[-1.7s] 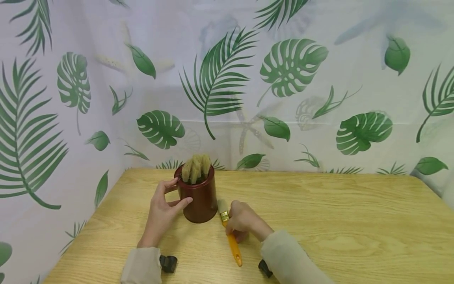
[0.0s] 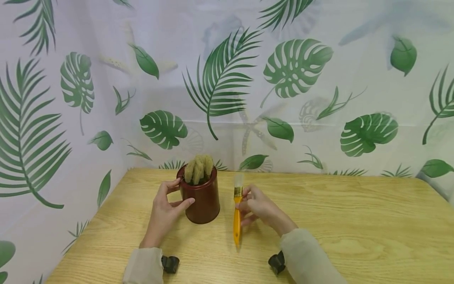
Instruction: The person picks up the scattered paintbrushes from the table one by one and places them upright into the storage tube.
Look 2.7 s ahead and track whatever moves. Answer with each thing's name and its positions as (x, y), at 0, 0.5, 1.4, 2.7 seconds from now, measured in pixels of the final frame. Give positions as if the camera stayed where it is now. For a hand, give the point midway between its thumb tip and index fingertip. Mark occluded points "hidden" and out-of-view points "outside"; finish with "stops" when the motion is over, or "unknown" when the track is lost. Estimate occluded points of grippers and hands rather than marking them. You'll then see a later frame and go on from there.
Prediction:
orange-handled paintbrush: (238, 211) (239, 200) (242, 186) (245, 163)
right hand: (246, 195) (248, 188) (250, 178) (252, 159)

